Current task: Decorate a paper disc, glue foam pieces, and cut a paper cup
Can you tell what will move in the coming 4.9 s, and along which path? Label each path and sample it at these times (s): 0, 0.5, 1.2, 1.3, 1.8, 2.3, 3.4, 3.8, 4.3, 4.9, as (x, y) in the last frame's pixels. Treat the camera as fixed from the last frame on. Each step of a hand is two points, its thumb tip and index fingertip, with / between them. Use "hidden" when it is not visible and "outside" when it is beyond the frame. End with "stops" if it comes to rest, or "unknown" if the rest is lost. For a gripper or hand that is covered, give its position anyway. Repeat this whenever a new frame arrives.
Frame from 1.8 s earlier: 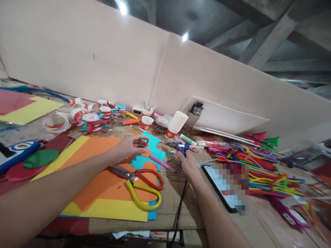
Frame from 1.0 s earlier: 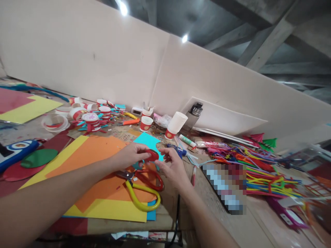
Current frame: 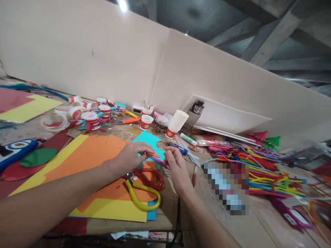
left hand: (150, 154)/(155, 156) (152, 161)/(159, 145) (155, 160)/(149, 159) (156, 159)/(151, 158) (157, 161)/(158, 155) (157, 161)/(154, 150) (157, 162)/(160, 152) (157, 164)/(160, 153) (157, 163)/(160, 153) (155, 162)/(159, 154)
right hand: (166, 152)/(163, 152) (160, 156)/(161, 164) (157, 161)/(156, 162) (159, 160)/(158, 163) (162, 162)/(158, 162) (156, 163)/(155, 160) (158, 160)/(157, 161) stops

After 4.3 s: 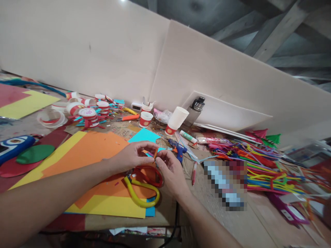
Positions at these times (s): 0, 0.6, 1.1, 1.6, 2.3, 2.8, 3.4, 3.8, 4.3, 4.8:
blue hot glue gun: (179, 148) (179, 148) (178, 148) (184, 141) (167, 147) (166, 148) (166, 149) (166, 149) (171, 147) (178, 145)
red and orange layered disc: (156, 154) (155, 154) (148, 143) (142, 136) (140, 137) (140, 138) (141, 138) (140, 138) (142, 139) (144, 143)
left hand: (156, 160)/(159, 150) (154, 159)/(159, 151) (150, 147)/(152, 138) (144, 140)/(145, 132) (142, 139)/(144, 133) (143, 145)/(146, 133) (144, 145)/(145, 134) (144, 144)/(144, 133) (146, 146)/(146, 134) (150, 153)/(146, 141)
right hand: (157, 157)/(156, 158) (157, 157)/(156, 159) (175, 150)/(181, 152) (180, 148)/(181, 147) (163, 155)/(164, 143) (162, 157)/(163, 144) (162, 158)/(162, 143) (161, 159)/(161, 142) (166, 156)/(165, 148) (175, 149)/(175, 150)

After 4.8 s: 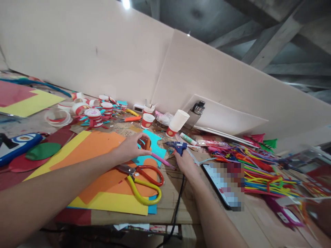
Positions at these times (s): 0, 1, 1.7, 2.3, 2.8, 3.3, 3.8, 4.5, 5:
red and orange layered disc: (146, 143) (153, 153) (154, 159) (152, 154) (156, 152) (156, 150) (155, 152) stops
left hand: (153, 153)/(149, 142) (152, 160)/(155, 153) (152, 164)/(159, 155) (156, 161)/(157, 152) (157, 159)/(162, 146) (158, 153)/(162, 147) (158, 152)/(162, 147) (157, 153)/(162, 149) (158, 156)/(162, 150)
right hand: (176, 151)/(176, 152) (153, 156)/(159, 164) (157, 154)/(161, 165) (154, 155)/(156, 163) (155, 158)/(155, 162) (154, 158)/(155, 161) (155, 157)/(153, 158) (155, 157)/(154, 159) (155, 157)/(154, 162)

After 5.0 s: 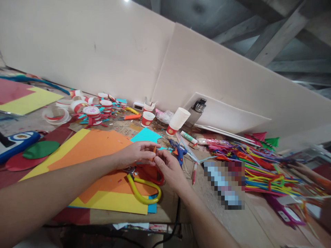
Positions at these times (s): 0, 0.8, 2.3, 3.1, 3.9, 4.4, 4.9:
blue hot glue gun: (179, 150) (179, 150) (179, 150) (179, 150) (181, 146) (181, 140) (172, 145)
red and orange layered disc: (155, 152) (155, 154) (156, 156) (155, 154) (145, 142) (142, 138) (142, 139)
left hand: (157, 155)/(162, 148) (157, 162)/(165, 151) (159, 162)/(166, 151) (158, 157)/(162, 150) (150, 143)/(150, 141) (147, 137)/(146, 137) (148, 137)/(147, 136)
right hand: (155, 156)/(154, 160) (157, 154)/(157, 161) (157, 153)/(159, 160) (160, 153)/(160, 159) (179, 152)/(181, 154) (175, 148)/(176, 146) (167, 154)/(167, 141)

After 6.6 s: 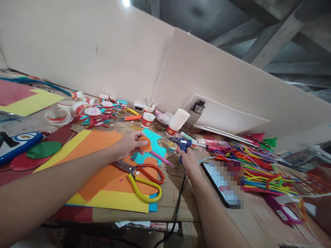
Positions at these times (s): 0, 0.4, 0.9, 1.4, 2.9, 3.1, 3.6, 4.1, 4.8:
red and orange layered disc: (144, 143) (145, 144) (148, 152) (152, 160) (157, 151) (156, 150) (157, 157) (157, 156) (151, 150)
left hand: (151, 143)/(146, 140) (150, 143)/(148, 143) (155, 150)/(153, 149) (158, 154)/(154, 154) (159, 160)/(163, 148) (159, 159)/(163, 147) (159, 162)/(166, 153) (161, 156)/(167, 157) (156, 146)/(157, 147)
right hand: (178, 148)/(178, 149) (179, 150)/(182, 153) (156, 155)/(156, 155) (158, 155)/(158, 159) (160, 155)/(157, 145) (160, 155)/(158, 146) (165, 154)/(161, 152) (165, 155)/(160, 152) (178, 148)/(181, 146)

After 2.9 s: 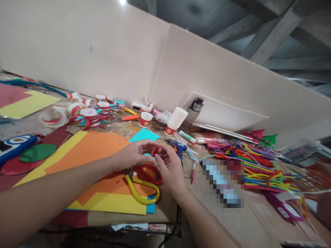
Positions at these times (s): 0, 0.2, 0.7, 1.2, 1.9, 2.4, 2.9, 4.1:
blue hot glue gun: (179, 147) (179, 147) (179, 147) (179, 147) (179, 147) (183, 145) (175, 140) (170, 144)
red and orange layered disc: (154, 151) (153, 150) (154, 157) (154, 156) (148, 150) (145, 145) (141, 139) (142, 140)
left hand: (156, 161)/(161, 148) (155, 160)/(160, 147) (156, 163)/(163, 153) (158, 156)/(164, 157) (153, 146)/(154, 147) (149, 141)/(149, 141) (145, 136)/(146, 137) (145, 136)/(146, 138)
right hand: (157, 155)/(154, 145) (158, 155)/(155, 145) (162, 154)/(158, 152) (163, 155)/(157, 152) (176, 147)/(179, 145) (179, 148)/(179, 148) (171, 150)/(172, 146) (166, 155)/(167, 142)

